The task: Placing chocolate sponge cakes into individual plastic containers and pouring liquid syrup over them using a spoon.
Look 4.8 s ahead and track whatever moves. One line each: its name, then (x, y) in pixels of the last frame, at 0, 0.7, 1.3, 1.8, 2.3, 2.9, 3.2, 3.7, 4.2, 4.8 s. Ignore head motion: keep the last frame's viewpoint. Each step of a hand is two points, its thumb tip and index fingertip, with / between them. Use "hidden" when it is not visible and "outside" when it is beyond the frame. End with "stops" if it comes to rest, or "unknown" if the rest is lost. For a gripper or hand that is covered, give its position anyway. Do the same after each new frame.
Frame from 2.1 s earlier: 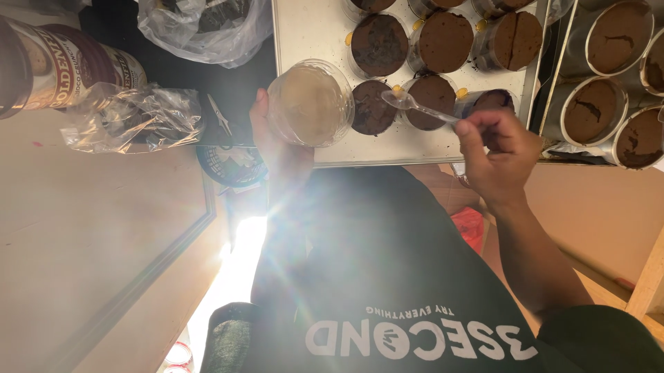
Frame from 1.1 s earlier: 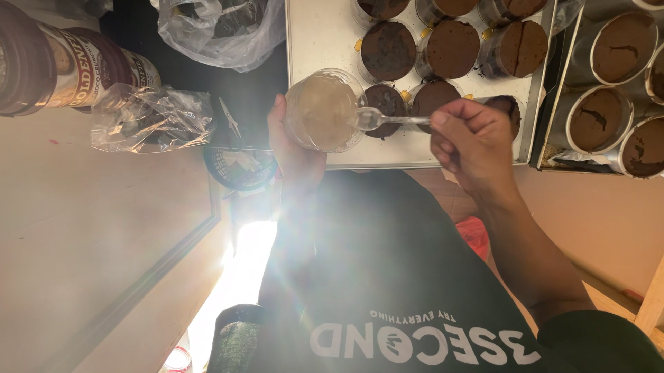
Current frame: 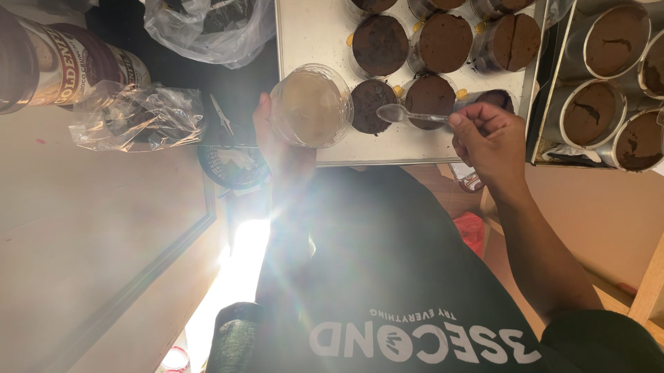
clear plastic cup of syrup: (311, 107) (320, 112) (336, 114) (364, 126) (378, 134) (365, 119) (353, 116) (348, 116) (342, 117) (348, 115)
clear plastic spoon: (415, 116) (425, 97) (479, 116) (435, 134) (400, 143) (458, 126) (474, 125) (460, 128) (455, 110) (466, 107)
left hand: (255, 98)/(294, 86) (264, 101)/(296, 85) (286, 102)/(313, 90) (316, 105)/(353, 89) (333, 100)/(358, 100) (320, 99)/(354, 84) (305, 99)/(331, 88) (298, 101)/(324, 89) stops
right hand: (456, 115)/(457, 123) (469, 97)/(467, 105) (518, 134)/(523, 137) (487, 152)/(496, 152) (442, 139)/(443, 149) (512, 131)/(506, 139) (517, 132)/(514, 140) (496, 136)/(498, 143) (494, 118)/(495, 124) (506, 119)/(508, 125)

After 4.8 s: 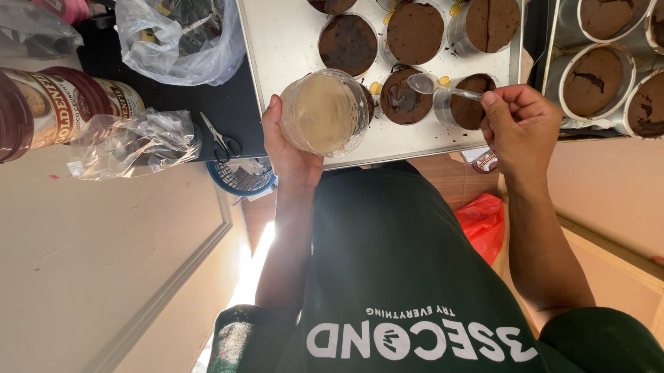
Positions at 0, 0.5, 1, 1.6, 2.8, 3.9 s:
clear plastic cup of syrup: (324, 113) (324, 112) (325, 113) (326, 115) (348, 122) (325, 113)
clear plastic spoon: (446, 89) (452, 86) (463, 110) (436, 120) (378, 126) (435, 74)
left hand: (270, 104)/(297, 90) (271, 104)/(297, 89) (272, 104)/(298, 89) (272, 105)/(297, 91) (296, 94)/(325, 86) (272, 103)/(300, 85)
right hand: (490, 97)/(492, 103) (496, 96)/(498, 103) (506, 118)/(510, 124) (478, 131)/(482, 134) (418, 124)/(420, 129) (487, 72)/(485, 80)

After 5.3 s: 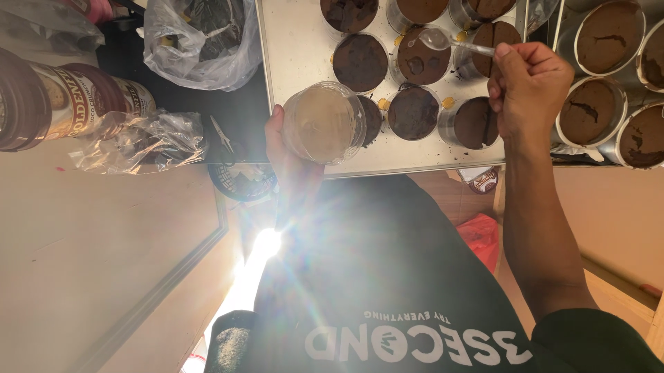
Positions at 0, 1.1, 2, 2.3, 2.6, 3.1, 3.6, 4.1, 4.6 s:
clear plastic cup of syrup: (324, 122) (323, 123) (325, 125) (324, 126) (331, 130) (337, 133) (330, 128) (325, 122) (315, 125)
clear plastic spoon: (459, 45) (486, 43) (463, 71) (465, 67) (411, 114) (363, 137) (379, 127) (421, 100) (472, 16)
left hand: (274, 112)/(304, 98) (275, 113)/(306, 99) (277, 114)/(309, 99) (276, 116)/(305, 102) (280, 113)/(311, 98) (284, 115)/(319, 97) (275, 110)/(310, 100) (274, 115)/(283, 157) (266, 120)/(285, 108)
right hand: (505, 45)/(509, 61) (529, 49)/(532, 63) (499, 80)/(503, 88) (493, 82)/(500, 86) (464, 120)/(471, 120) (404, 128)/(409, 137) (425, 117)/(429, 124) (465, 90)/(467, 99) (521, 16)/(522, 31)

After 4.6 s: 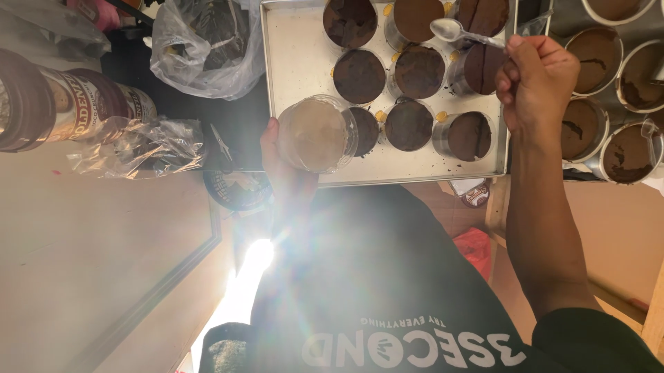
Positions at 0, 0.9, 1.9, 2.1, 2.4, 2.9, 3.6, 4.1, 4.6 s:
clear plastic cup of syrup: (316, 134) (312, 137) (317, 138) (315, 138) (314, 140) (315, 141) (324, 148) (329, 144) (327, 142)
clear plastic spoon: (470, 36) (454, 0) (469, 3) (462, 5) (451, 13) (445, 18) (350, 143) (355, 147) (392, 122)
left hand: (270, 128)/(288, 116) (264, 128)/(292, 115) (270, 128)/(296, 114) (267, 129)/(293, 115) (267, 132)/(294, 116) (268, 133)/(293, 119) (275, 126)/(308, 117) stops
right hand: (516, 38)/(517, 52) outside/(501, 16) (497, 10)/(501, 22) (490, 15)/(493, 25) (472, 23)/(476, 33) (463, 30)/(469, 38) (384, 144)/(389, 146) (391, 135)/(398, 142) (435, 110)/(435, 115)

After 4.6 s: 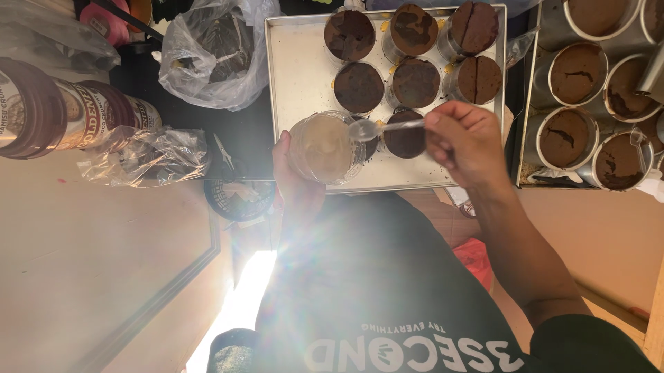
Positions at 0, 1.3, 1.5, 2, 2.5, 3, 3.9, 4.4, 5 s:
clear plastic spoon: (388, 126) (516, 29) (513, 20) (537, 19) (522, 19) (448, 75) (359, 160) (388, 144) (504, 95)
right hand: (429, 115)/(429, 119) (557, 34)/(556, 50) (553, 25)/(553, 41) (573, 24)/(575, 44) (552, 30)/(554, 42) (501, 78)/(506, 86) (393, 147)/(394, 155) (431, 132)/(432, 138) (554, 101)/(552, 109)

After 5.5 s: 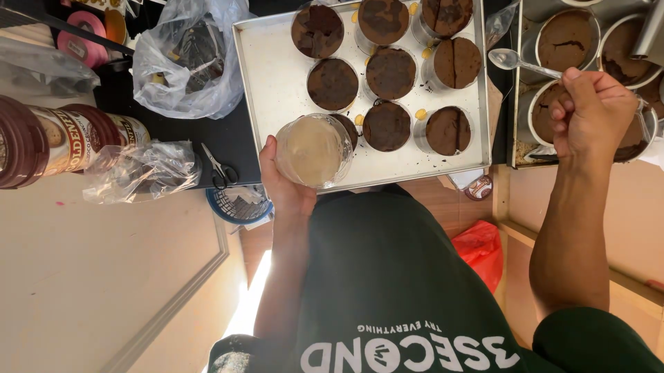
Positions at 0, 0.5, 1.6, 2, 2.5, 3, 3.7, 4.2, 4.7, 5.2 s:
clear plastic cup of syrup: (313, 150) (311, 152) (315, 154) (317, 153) (325, 158) (330, 154) (333, 143) stops
clear plastic spoon: (526, 65) (508, 64) (512, 55) (425, 122) (343, 159) (352, 157) (424, 144) (479, 148) (491, 147) (477, 144)
left hand: (267, 143)/(294, 126) (264, 144)/(294, 126) (267, 145)/(296, 128) (271, 143)/(302, 123) (320, 144)/(287, 151) (283, 128)/(313, 125) (286, 122)/(308, 114) (292, 121)/(318, 111) (291, 123)/(312, 117) (290, 124)/(309, 119)
right hand: (574, 70)/(575, 84) (554, 66)/(556, 80) (540, 62)/(546, 70) (481, 121)/(483, 122) (368, 156)/(373, 160) (389, 151)/(390, 158) (469, 145)/(466, 152) (519, 161)/(516, 166) (527, 160)/(526, 168) (513, 157)/(514, 165)

